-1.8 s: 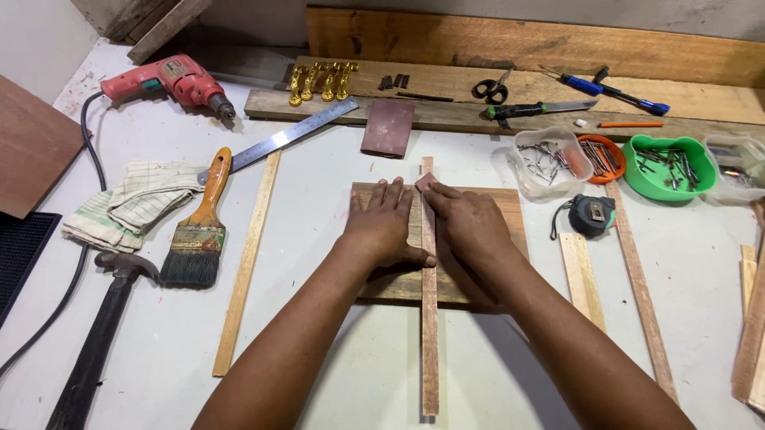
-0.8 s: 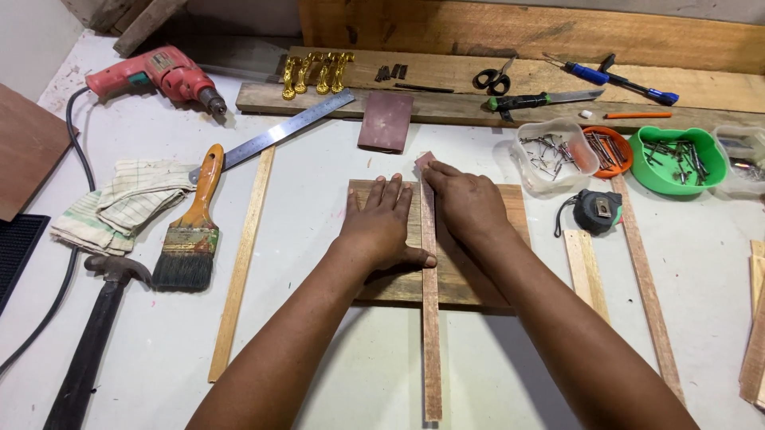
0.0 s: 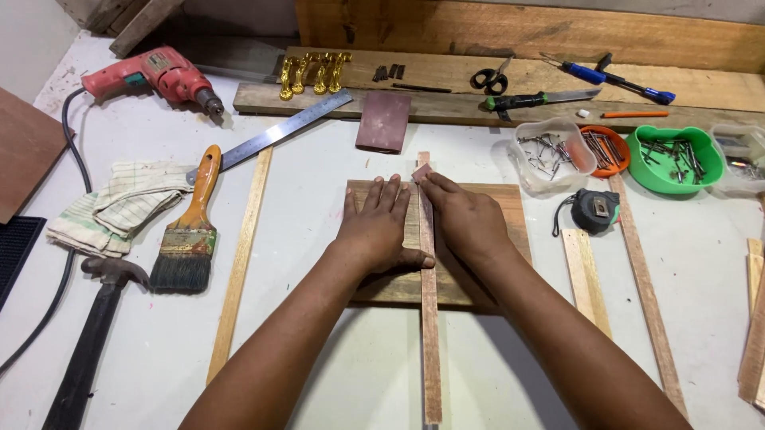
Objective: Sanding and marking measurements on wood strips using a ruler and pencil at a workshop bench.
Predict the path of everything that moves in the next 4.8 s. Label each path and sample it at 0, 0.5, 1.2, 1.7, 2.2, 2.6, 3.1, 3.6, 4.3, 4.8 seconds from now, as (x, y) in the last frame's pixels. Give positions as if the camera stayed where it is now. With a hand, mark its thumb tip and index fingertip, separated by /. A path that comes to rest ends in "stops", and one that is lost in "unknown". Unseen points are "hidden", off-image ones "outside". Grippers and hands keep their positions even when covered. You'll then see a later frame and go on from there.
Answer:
small folded sandpaper piece: (422, 174) (424, 207) (423, 153) (421, 218) (422, 175) (416, 159) (419, 220) (411, 147) (418, 205) (416, 182)
right hand: (437, 203)/(424, 180) (441, 240)/(426, 216) (438, 178)/(422, 158) (433, 260)/(421, 223) (436, 204)/(423, 180) (432, 180)/(418, 163) (432, 261)/(419, 231) (431, 170)/(412, 152) (430, 241)/(414, 205) (435, 208)/(416, 187)

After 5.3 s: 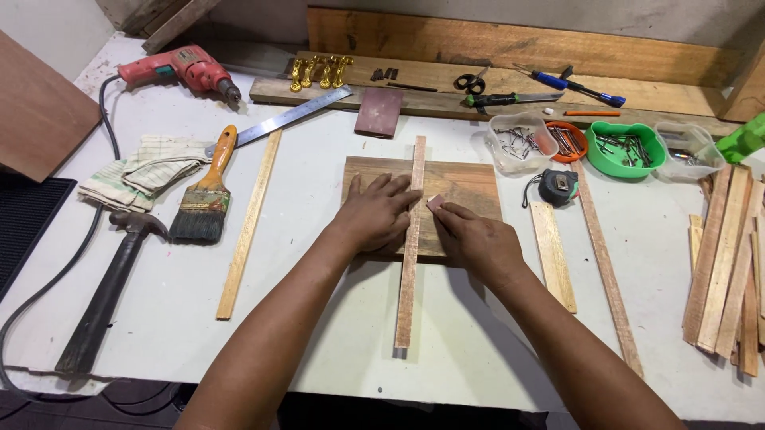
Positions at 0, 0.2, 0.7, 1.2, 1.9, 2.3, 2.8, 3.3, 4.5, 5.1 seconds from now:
thin wood strip: (412, 236) (410, 238) (414, 228) (410, 210) (405, 218) (399, 218) (408, 223) stops
small folded sandpaper piece: (436, 204) (446, 199) (451, 199) hidden hidden (439, 199) (406, 204) (397, 199) (398, 173) (400, 213)
left hand: (409, 217)/(417, 190) (424, 221)/(426, 207) (407, 217)/(406, 206) (403, 222)/(395, 213) (405, 220)/(392, 200) (420, 204)/(418, 187) (411, 233)/(408, 184) (405, 239)/(387, 169) stops
right hand: (438, 228)/(434, 209) (446, 224)/(445, 206) (424, 240)/(436, 233) (425, 203)/(423, 194) (418, 202)/(415, 180) (442, 212)/(450, 192) (414, 217)/(410, 201) (414, 233)/(399, 200) (412, 205)/(401, 176) (412, 245)/(402, 219)

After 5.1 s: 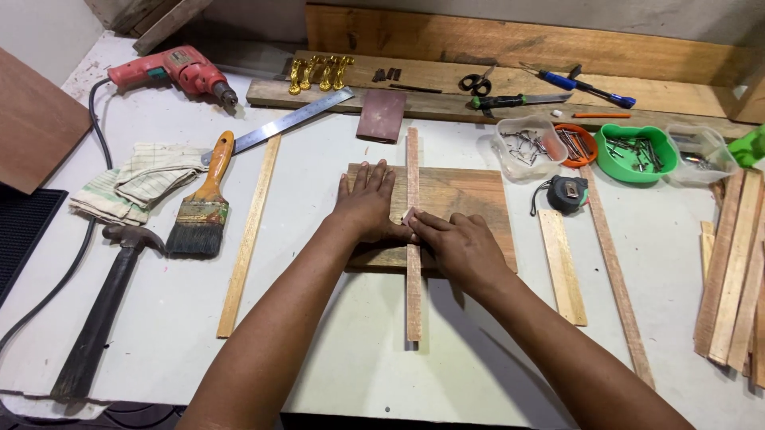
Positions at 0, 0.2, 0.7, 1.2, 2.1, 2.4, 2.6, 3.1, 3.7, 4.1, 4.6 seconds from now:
thin wood strip: (414, 229) (416, 229) (415, 219) (414, 231) (417, 253) (417, 245) (420, 242) (417, 248) (420, 241) (417, 247) (420, 240)
small folded sandpaper piece: (409, 216) (411, 210) (409, 142) (410, 208) (412, 173) (412, 169) (414, 143) (414, 180) (414, 141) (414, 180) (414, 138)
left hand: (413, 244)/(391, 169) (417, 244)/(392, 169) (420, 237)/(393, 162) (415, 247)/(392, 171) (424, 273)/(415, 199) (423, 264)/(418, 197) (428, 264)/(421, 198) (423, 268)/(415, 203) (425, 258)/(420, 198) (423, 262)/(417, 202) (426, 256)/(419, 196)
right hand: (422, 249)/(411, 222) (424, 244)/(413, 214) (426, 162)/(411, 147) (432, 242)/(412, 213) (431, 203)/(417, 173) (436, 215)/(417, 172) (430, 167)/(416, 143) (428, 213)/(416, 182) (430, 161)/(417, 141) (433, 215)/(416, 182) (429, 159)/(416, 136)

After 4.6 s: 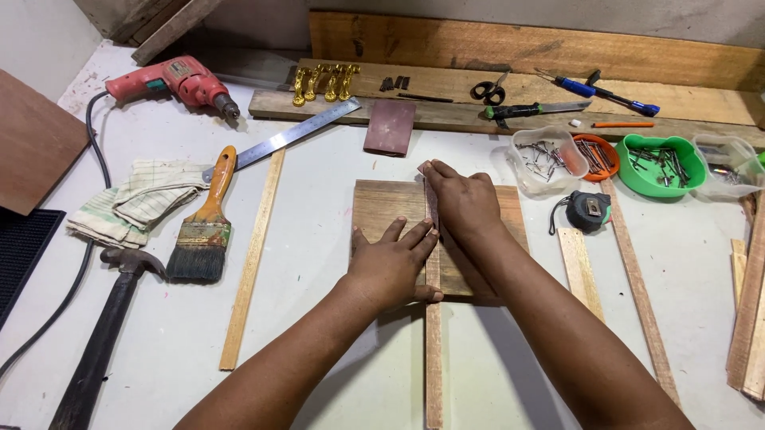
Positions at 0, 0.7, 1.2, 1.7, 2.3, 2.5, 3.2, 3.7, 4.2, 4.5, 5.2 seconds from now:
thin wood strip: (433, 284) (436, 297) (434, 290) (435, 294) (434, 288) (433, 293) (433, 285) (437, 293) (420, 276) (423, 273) (536, 285)
small folded sandpaper piece: (426, 167) (432, 214) (426, 176) (428, 210) (426, 190) (428, 214) (427, 173) (469, 219) (478, 218) stops
left hand: (440, 304)/(432, 233) (441, 312)/(432, 242) (440, 305)/(432, 236) (441, 311)/(432, 243) (440, 305)/(432, 236) (439, 310)/(433, 242) (440, 301)/(432, 234) (450, 306)/(427, 240) (430, 257)/(419, 235) (423, 251)/(415, 221) (542, 250)/(532, 220)
right hand: (442, 191)/(427, 166) (447, 252)/(434, 219) (444, 198)/(430, 175) (448, 257)/(432, 215) (443, 228)/(428, 191) (446, 257)/(431, 222) (445, 198)/(433, 175) (486, 254)/(478, 224) (438, 258)/(422, 229) (433, 255)/(424, 230) (539, 256)/(532, 223)

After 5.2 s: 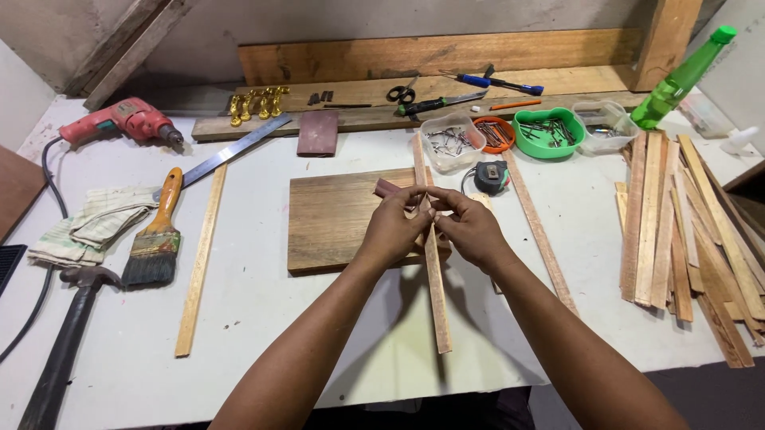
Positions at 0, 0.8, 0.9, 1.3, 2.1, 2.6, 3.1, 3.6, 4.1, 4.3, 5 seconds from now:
thin wood strip: (430, 239) (351, 190) (349, 181) (342, 176) (339, 176) (339, 176) (338, 185) (330, 190) stops
small folded sandpaper piece: (392, 191) (392, 191) (392, 191) (392, 191) (392, 191) (392, 191) (392, 191) (387, 212) (323, 225) (264, 247) (225, 287)
left hand: (432, 210)/(423, 188) (370, 188)/(370, 180) (358, 184)/(358, 178) (328, 185)/(334, 179) (326, 188)/(328, 178) (326, 185)/(327, 177) (324, 193)/(325, 186) (373, 213)/(374, 198) (309, 235)/(300, 221) (245, 261)/(238, 252) (297, 233)/(290, 223)
right hand: (432, 216)/(425, 191) (403, 181)/(404, 174) (395, 181)/(397, 175) (382, 178)/(385, 173) (386, 179)/(387, 171) (384, 180)/(387, 173) (382, 186)/(384, 180) (382, 213)/(389, 201) (317, 228)/(319, 218) (259, 251)/(252, 240) (309, 232)/(302, 217)

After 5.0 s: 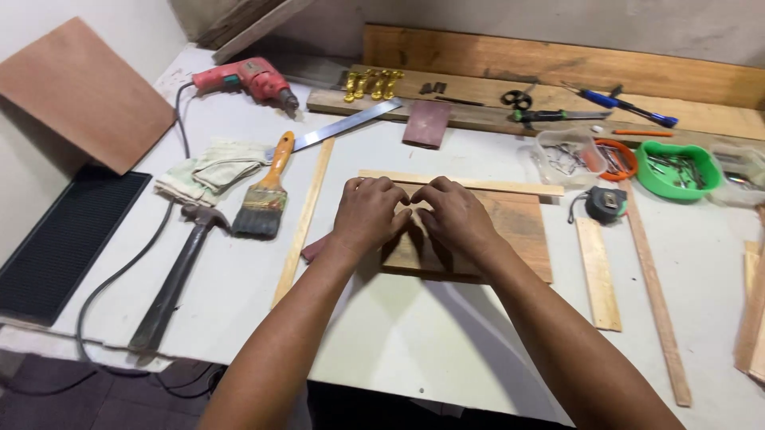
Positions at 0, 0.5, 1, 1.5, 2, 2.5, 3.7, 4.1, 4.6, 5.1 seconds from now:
thin wood strip: (458, 183) (463, 184) (444, 179) (434, 180) stops
left hand: (408, 214)/(403, 202) (507, 188)/(508, 178) (484, 182)/(483, 183) (472, 185)/(474, 181) (475, 191)/(478, 178) (569, 208)/(571, 189) (424, 192)/(420, 169) (486, 193)/(488, 175) (594, 211)/(613, 173) (622, 212)/(650, 161)
right hand: (420, 215)/(417, 199) (536, 212)/(549, 190) (536, 211)/(539, 190) (536, 212)/(531, 187) (537, 212)/(535, 187) (581, 218)/(586, 191) (435, 194)/(431, 171) (520, 199)/(515, 175) (604, 212)/(612, 187) (629, 214)/(642, 177)

